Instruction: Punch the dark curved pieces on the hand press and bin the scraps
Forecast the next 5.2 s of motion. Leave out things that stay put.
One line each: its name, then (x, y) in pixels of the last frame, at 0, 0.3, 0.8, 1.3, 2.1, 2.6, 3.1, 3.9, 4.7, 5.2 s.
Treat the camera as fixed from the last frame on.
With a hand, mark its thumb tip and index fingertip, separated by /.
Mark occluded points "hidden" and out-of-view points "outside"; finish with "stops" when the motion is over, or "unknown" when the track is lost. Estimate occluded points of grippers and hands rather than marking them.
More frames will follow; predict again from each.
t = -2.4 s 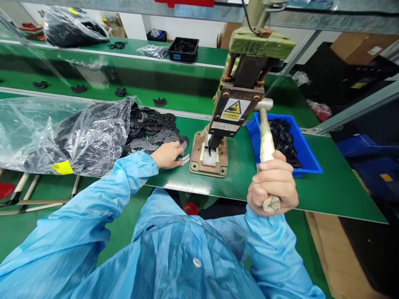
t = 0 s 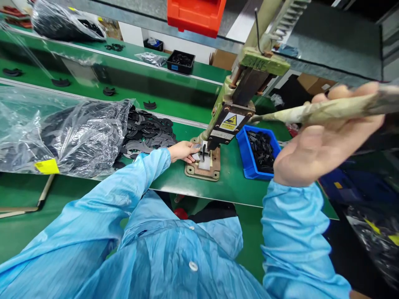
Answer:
tape-wrapped press lever: (324, 111) (319, 120) stops
dark curved piece: (197, 148) (198, 160) (201, 174) (204, 178) (181, 137) (183, 116) stops
left hand: (204, 150)/(196, 152) (204, 163)/(193, 166) (210, 173)/(197, 176) (206, 174)/(193, 180) (180, 130)/(177, 131) (182, 123)/(181, 123) (188, 168)/(189, 161) (191, 173)/(190, 165) (193, 189)/(195, 182) (193, 187)/(195, 184)
right hand: (317, 131)/(372, 97) (211, 171)/(216, 162) (204, 180)/(203, 178) (206, 183)/(203, 180) unknown

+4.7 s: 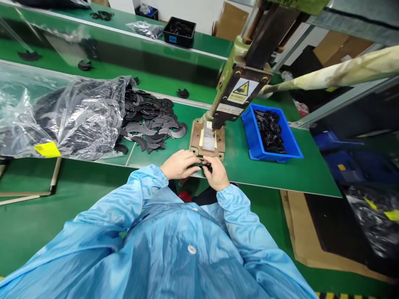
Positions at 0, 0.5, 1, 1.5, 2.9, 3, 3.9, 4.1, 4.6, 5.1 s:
tape-wrapped press lever: (330, 76) (330, 76) (330, 76) (397, 71) (271, 125) (271, 124) (272, 126) (272, 126) stops
thin black plastic strip: (201, 164) (201, 164) (194, 155) (208, 134) stops
dark curved piece: (179, 132) (179, 132) (179, 132) hidden (181, 132) (182, 131) (196, 127) (199, 125) (200, 135) (204, 128)
left hand: (198, 170)/(200, 164) (197, 168)/(199, 166) (194, 159)/(195, 158) (201, 134)/(202, 134) (179, 136)/(177, 130) (181, 138)/(179, 131) (201, 134)/(198, 133) (204, 130)/(199, 131) (204, 135)/(198, 136) (205, 132)/(200, 134)
right hand: (204, 166)/(201, 158) (203, 167)/(202, 158) (250, 154)/(251, 145) unknown

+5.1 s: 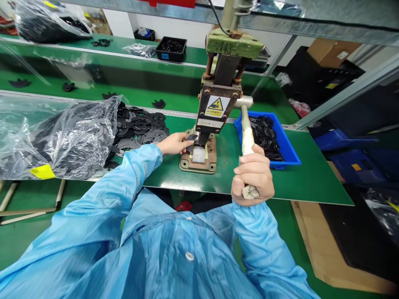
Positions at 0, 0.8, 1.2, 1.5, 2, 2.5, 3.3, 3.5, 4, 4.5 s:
dark curved piece: (191, 140) (193, 144) (195, 144) (195, 145) (198, 147) stops
dark curved piece: hidden hidden hidden hidden (176, 142) (176, 139) (180, 134) (180, 133) (189, 137) (191, 137)
left hand: (194, 143)/(189, 145) (201, 144)/(197, 143) (201, 146)/(198, 144) (199, 143)/(195, 145) (176, 144)/(175, 136) (179, 145)/(176, 136) (182, 140)/(179, 139) (186, 138)/(179, 137) (194, 141)/(188, 139) (195, 142)/(189, 141)

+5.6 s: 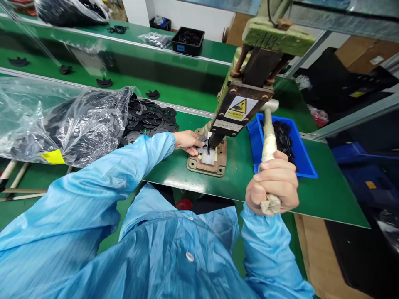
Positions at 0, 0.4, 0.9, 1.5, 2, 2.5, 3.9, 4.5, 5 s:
tape-wrapped press lever: (269, 146) (371, 84) (378, 98) stops
thin black plastic strip: (209, 148) (205, 146) (205, 171) (211, 176) (211, 179) hidden hidden hidden hidden
dark curved piece: (208, 148) (203, 146) (204, 172) (203, 174) (201, 178) (186, 124) (183, 98) stops
dark curved piece: (202, 141) (195, 146) (191, 168) (195, 168) (200, 176) (186, 124) (183, 98) stops
thin black plastic strip: hidden hidden hidden hidden hidden hidden (274, 143) (221, 184) (213, 192)
left hand: (208, 146)/(202, 145) (203, 142)/(192, 144) (202, 168)/(190, 169) (205, 168)/(194, 166) (206, 173)/(194, 171) (190, 117)/(184, 120) (189, 172)/(186, 171) (204, 189)/(205, 179) (205, 192)/(208, 190)
right hand: (255, 185)/(257, 188) (338, 127)/outside (196, 171)/(200, 169) (205, 177)/(206, 171) (206, 181)/(206, 177) (227, 183)/(225, 178) (266, 143)/(273, 141) (225, 189)/(235, 171) (212, 194)/(218, 177)

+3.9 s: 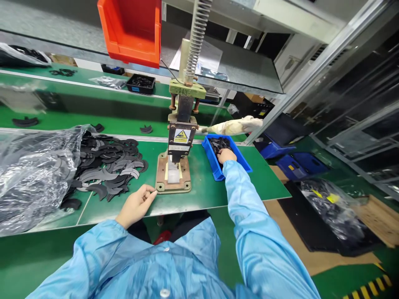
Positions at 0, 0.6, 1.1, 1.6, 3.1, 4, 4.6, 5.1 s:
tape-wrapped press lever: (232, 127) (232, 127) (232, 127) (227, 129) (204, 155) stops
thin black plastic strip: (219, 152) (184, 193) (178, 202) (171, 165) stops
dark curved piece: hidden hidden hidden hidden hidden (123, 177) (122, 172) (161, 160)
left hand: (156, 193)/(154, 194) (170, 203)/(171, 194) (171, 206)/(174, 203) (165, 167)/(169, 166) (93, 203)/(94, 191) (125, 185)/(132, 180) (120, 170)/(125, 170) (166, 162)/(159, 165)
right hand: (215, 153)/(219, 151) (188, 197)/(191, 179) (179, 206)/(179, 188) (243, 134)/(237, 110) (199, 185)/(205, 186) stops

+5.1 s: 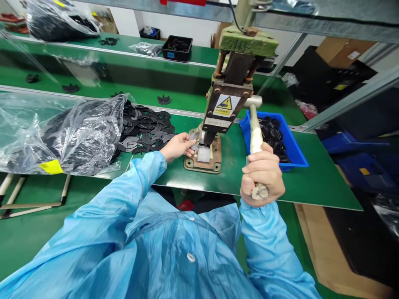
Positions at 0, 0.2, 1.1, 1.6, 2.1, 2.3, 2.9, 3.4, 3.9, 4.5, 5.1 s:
tape-wrapped press lever: (256, 139) (256, 139) (259, 140) (256, 141) (256, 138) (256, 137) (255, 139) (255, 138) (255, 138) (330, 85) (330, 85)
thin black plastic strip: (204, 145) (204, 145) (204, 145) (204, 145) (204, 145) (204, 145) (204, 145) (204, 145) (204, 145) (209, 156) (212, 168)
dark curved piece: (194, 138) (199, 141) (200, 146) (201, 149) (203, 146) (203, 146) (203, 146) (203, 146) (203, 146) (202, 156) (201, 167)
dark curved piece: hidden hidden hidden hidden (156, 161) (157, 161) (187, 138) (197, 139) (196, 141) (191, 152) (190, 164)
left hand: (199, 141)/(192, 143) (204, 141)/(196, 143) (210, 146)/(203, 145) (200, 145)/(198, 147) (157, 164)/(158, 158) (158, 166)/(157, 160) (193, 142)/(185, 144) (201, 143)/(194, 144) (204, 144)/(196, 145) (197, 152)/(190, 158) (201, 162)/(191, 169)
right hand: (243, 173)/(247, 178) (243, 174)/(247, 179) (245, 176)/(247, 180) (243, 175)/(247, 180) (242, 173)/(248, 177) (242, 174)/(248, 177) (243, 173)/(248, 178) (243, 173)/(248, 178) (246, 173)/(250, 177) (210, 161)/(215, 151) (200, 172)/(201, 166)

